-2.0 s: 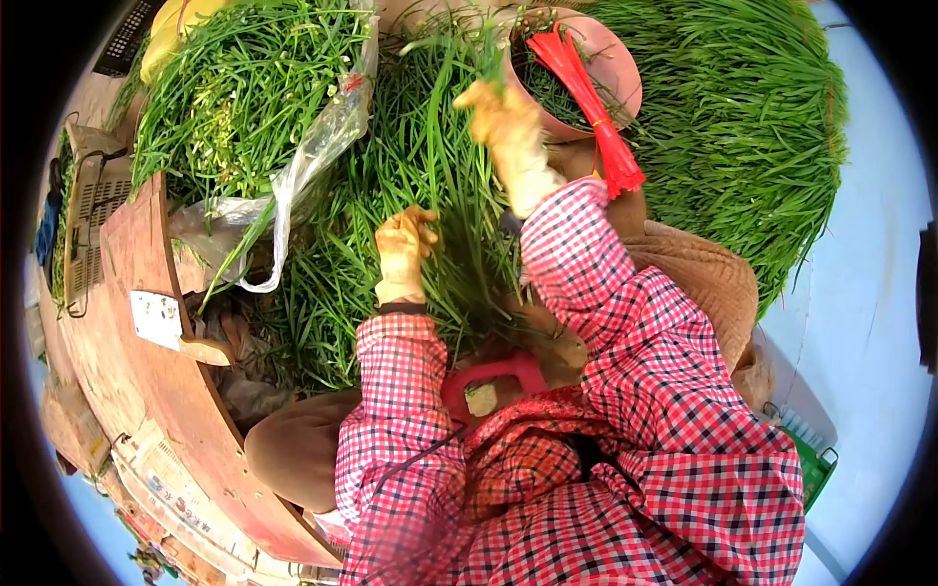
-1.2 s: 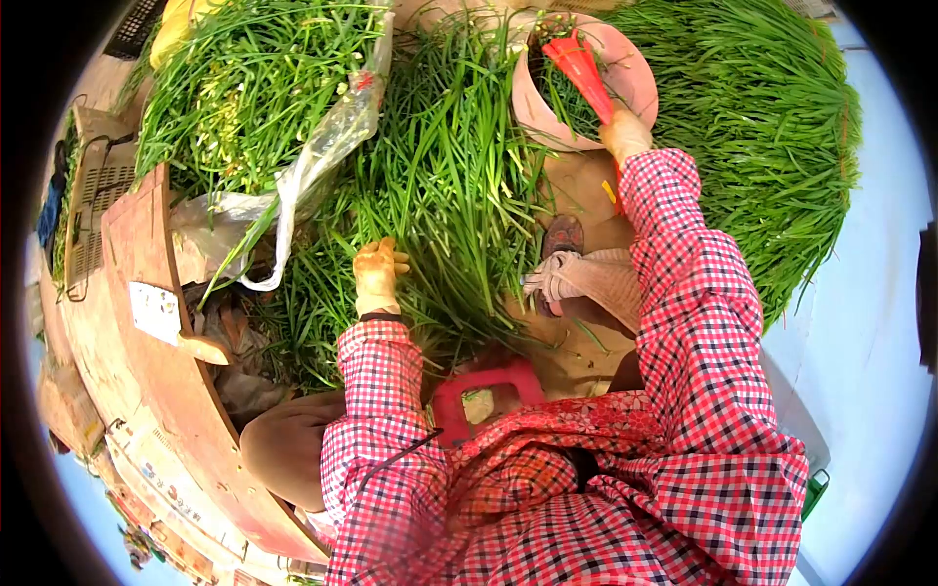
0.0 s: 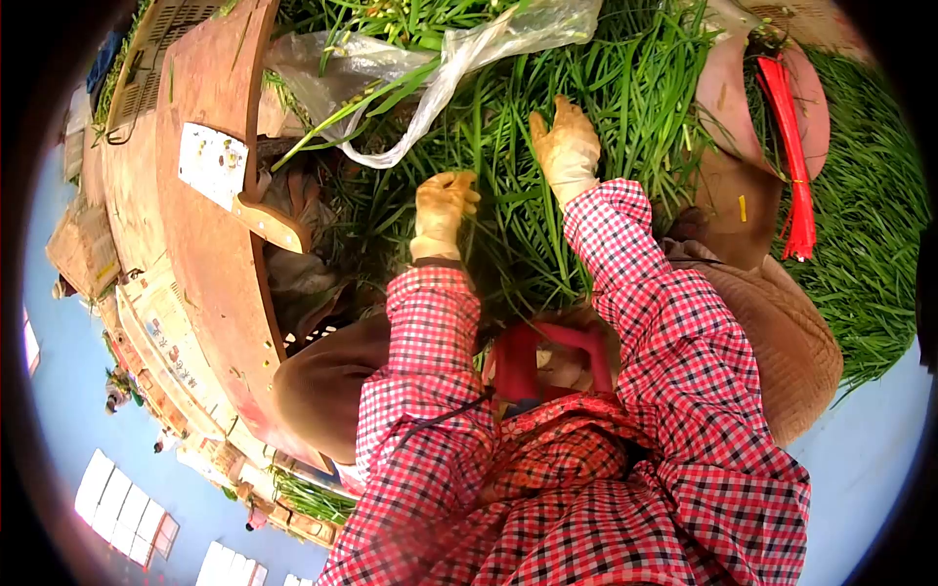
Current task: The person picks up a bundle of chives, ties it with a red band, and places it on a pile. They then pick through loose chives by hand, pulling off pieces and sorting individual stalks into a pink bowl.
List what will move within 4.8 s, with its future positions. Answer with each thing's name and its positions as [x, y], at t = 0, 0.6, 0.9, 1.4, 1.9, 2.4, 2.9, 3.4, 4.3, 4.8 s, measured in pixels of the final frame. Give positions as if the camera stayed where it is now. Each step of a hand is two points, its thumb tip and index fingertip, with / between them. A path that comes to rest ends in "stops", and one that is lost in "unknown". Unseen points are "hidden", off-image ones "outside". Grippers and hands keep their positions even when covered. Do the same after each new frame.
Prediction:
chive stalk with pale stem: hidden hidden [598, 126] [574, 161] [573, 172] [592, 165] [587, 170] hidden hidden hidden
left hand: [467, 177]/[469, 180] [441, 174]/[415, 186] [538, 154]/[525, 138] [566, 154]/[577, 159] [575, 178]/[581, 179] [584, 188]/[590, 193] [586, 176]/[594, 184] [521, 187]/[507, 179] [607, 161]/[592, 138] [595, 154]/[601, 156]
right hand: [536, 116]/[565, 101] [588, 79]/[604, 68] [591, 87]/[604, 68] [609, 88]/[607, 81] [573, 122]/[569, 109] [627, 81]/[608, 73] [630, 95]/[608, 90] [572, 92]/[577, 89] [599, 54]/[584, 60] [631, 55]/[615, 54]

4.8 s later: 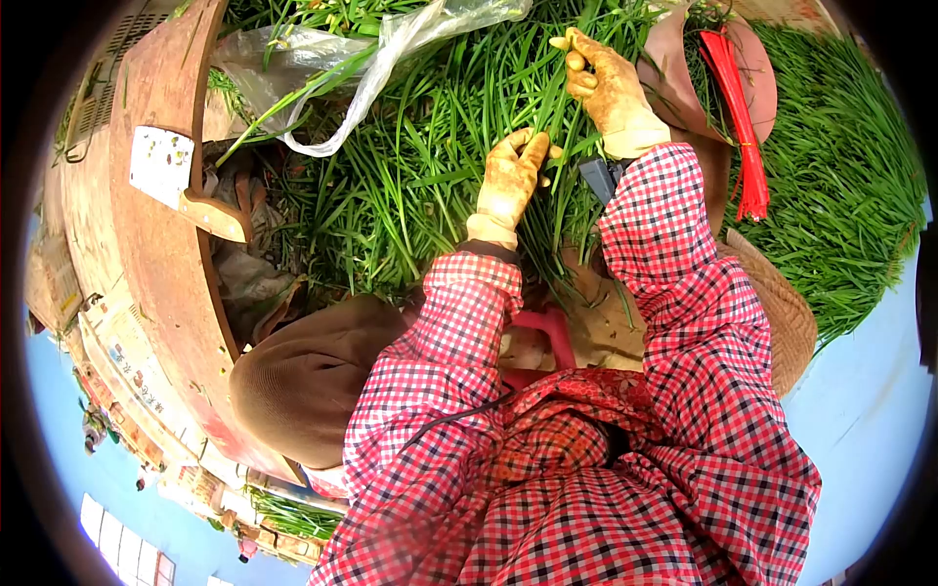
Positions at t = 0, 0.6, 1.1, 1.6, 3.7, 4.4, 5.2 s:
left hand: [545, 136]/[551, 138] [530, 140]/[536, 144] [423, 163]/[415, 168] [473, 147]/[467, 133] [485, 153]/[496, 159] [505, 70]/[482, 71] [537, 112]/[528, 109]
right hand: [580, 38]/[563, 38] [607, 58]/[593, 57] [623, 61]/[609, 61] [509, 64]/[507, 67] [522, 62]/[518, 51] [590, 65]/[575, 72] [602, 32]/[583, 31]

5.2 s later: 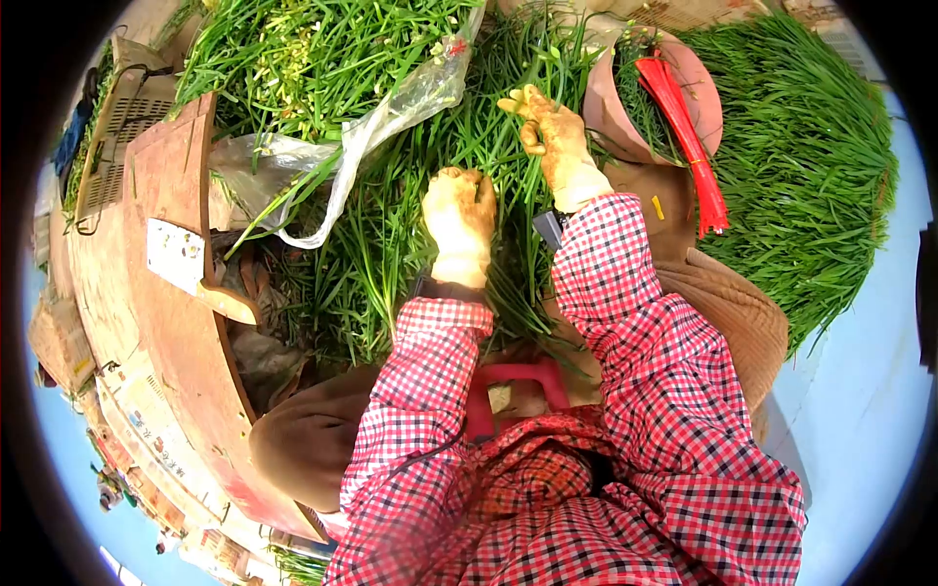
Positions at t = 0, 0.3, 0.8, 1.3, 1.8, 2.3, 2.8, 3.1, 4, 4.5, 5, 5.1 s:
left hand: [487, 181]/[479, 179] [505, 205]/[499, 199] [513, 178]/[522, 189] [490, 192]/[499, 198] [375, 227]/[363, 224] [528, 230]/[507, 233] [522, 246]/[506, 244] [503, 266]/[494, 262] [492, 219]/[465, 205] [509, 180]/[511, 184] [468, 187]/[477, 193] [454, 201]/[461, 206]
right hand: [531, 93]/[516, 95] [547, 92]/[524, 87] [552, 86]/[523, 87] [597, 76]/[573, 80] [672, 68]/[678, 57] [574, 179]/[581, 175] [569, 161]/[575, 159] [558, 126]/[549, 127] [533, 66]/[516, 71] [536, 70]/[510, 79] [592, 99]/[566, 100] [577, 87]/[558, 86]

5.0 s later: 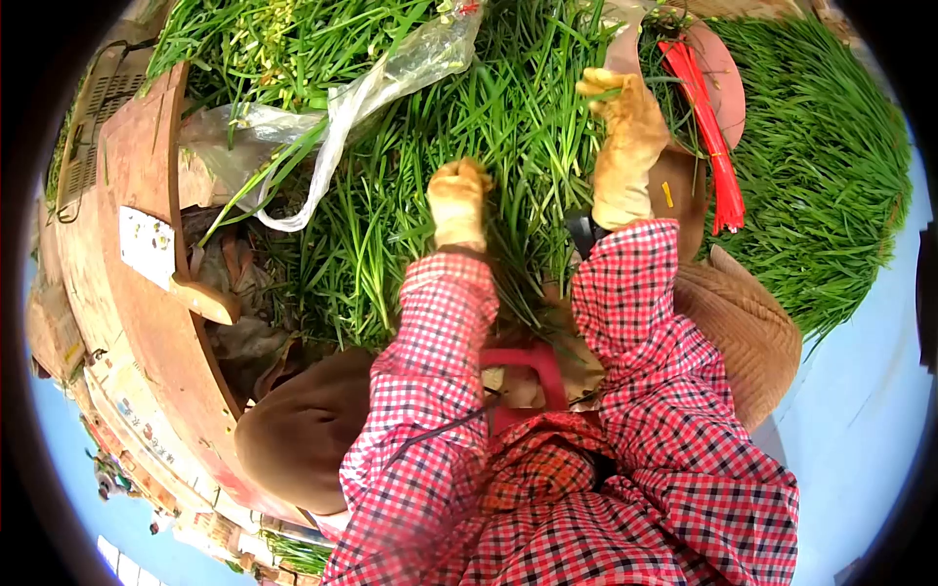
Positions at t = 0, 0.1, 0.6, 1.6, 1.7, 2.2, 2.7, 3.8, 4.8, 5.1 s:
tan ribbed cloth: [747, 325] [747, 325] [747, 325] [747, 325] [747, 325] [747, 325] [747, 325] hidden [721, 319] [643, 350]
left hand: [472, 162]/[481, 168] [456, 176]/[463, 181] [442, 164]/[431, 155] [526, 186]/[526, 192] [526, 188]/[527, 195] [446, 205]/[445, 204] [546, 145]/[526, 125] [682, 316]/[687, 264] [693, 393]/[700, 375] [662, 450]/[663, 427]
right hand: [625, 79]/[594, 76] [605, 63]/[583, 60] [527, 83]/[535, 81] [556, 66]/[535, 68] [562, 66]/[541, 68] [609, 78]/[594, 72] [594, 112]/[589, 115] [780, 142]/[766, 132] [768, 332]/[772, 316] [778, 379]/[771, 372]

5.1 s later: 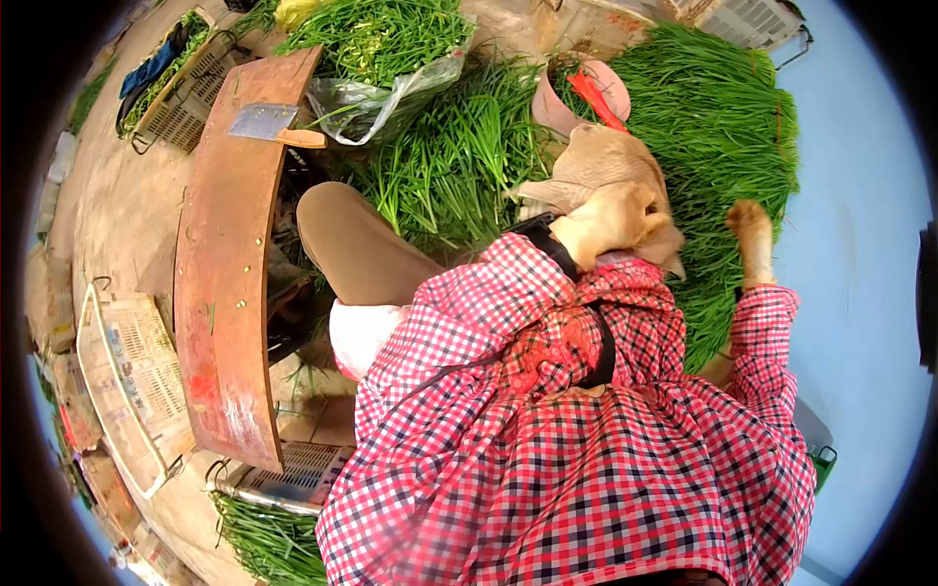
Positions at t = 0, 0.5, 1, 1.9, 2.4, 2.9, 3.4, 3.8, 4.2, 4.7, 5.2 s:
tan ribbed cloth: [608, 179] [652, 186] [694, 196] stops
small bunch of chive leaves: hidden hidden [495, 135] [498, 120] [510, 129] [500, 127] [498, 123] [500, 121] [496, 125] [388, 172] hidden
left hand: [659, 217]/[652, 211] [505, 169]/[503, 177] [501, 166]/[488, 176] [511, 168]/[509, 177] [501, 151]/[509, 155] [493, 156]/[499, 159] [498, 151]/[499, 153] [498, 150]/[499, 153] [489, 152]/[490, 156] [392, 182]/[376, 183] [500, 167]/[492, 179]
right hand: [741, 196]/[734, 200] [563, 30]/[551, 33] [560, 119]/[551, 125] [503, 91]/[494, 98] [527, 98]/[517, 103] [535, 80]/[523, 83] [518, 100]/[509, 105] [511, 100]/[501, 103] [510, 105]/[502, 109] [553, 105]/[543, 107] [553, 128]/[544, 133]

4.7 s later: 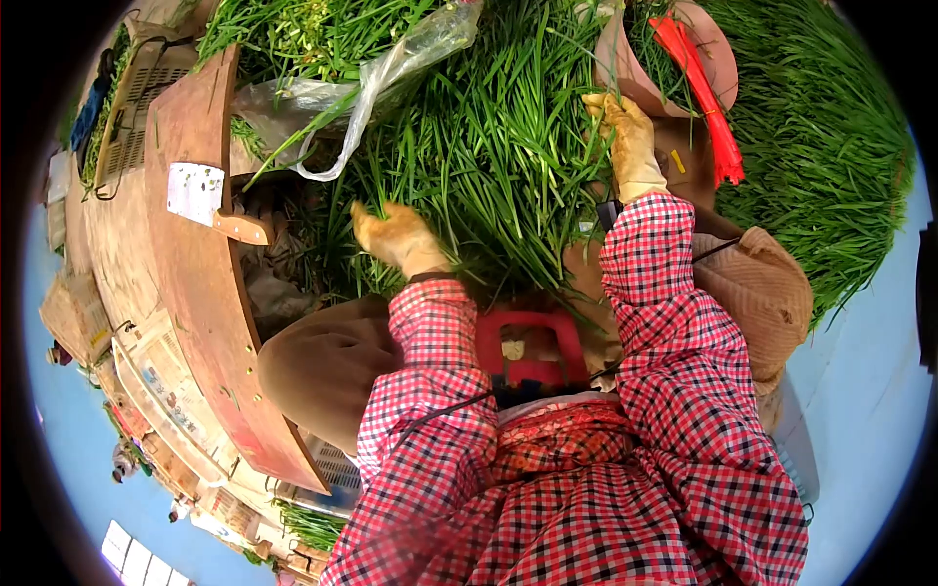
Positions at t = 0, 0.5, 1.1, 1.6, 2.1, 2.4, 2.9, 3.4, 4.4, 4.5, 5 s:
thin budded chive stalk: hidden hidden hidden hidden hidden hidden hidden hidden [544, 95] [532, 91] [520, 76]
left hand: [385, 199]/[366, 199] [528, 156]/[517, 166] [530, 201]/[525, 204] [569, 216]/[563, 225] [570, 237]/[538, 252] [484, 114]/[470, 105] [474, 141]/[471, 134] [489, 107]/[480, 108] [537, 154]/[527, 152] stops
right hand: [609, 93]/[594, 92] [605, 115]/[592, 119] [582, 104]/[567, 116] [554, 116]/[544, 126] [576, 102]/[559, 110] [577, 104]/[561, 114] [605, 102]/[584, 104] [597, 104]/[578, 107] [577, 100]/[557, 103] [574, 92]/[551, 96] [537, 104]/[524, 115]

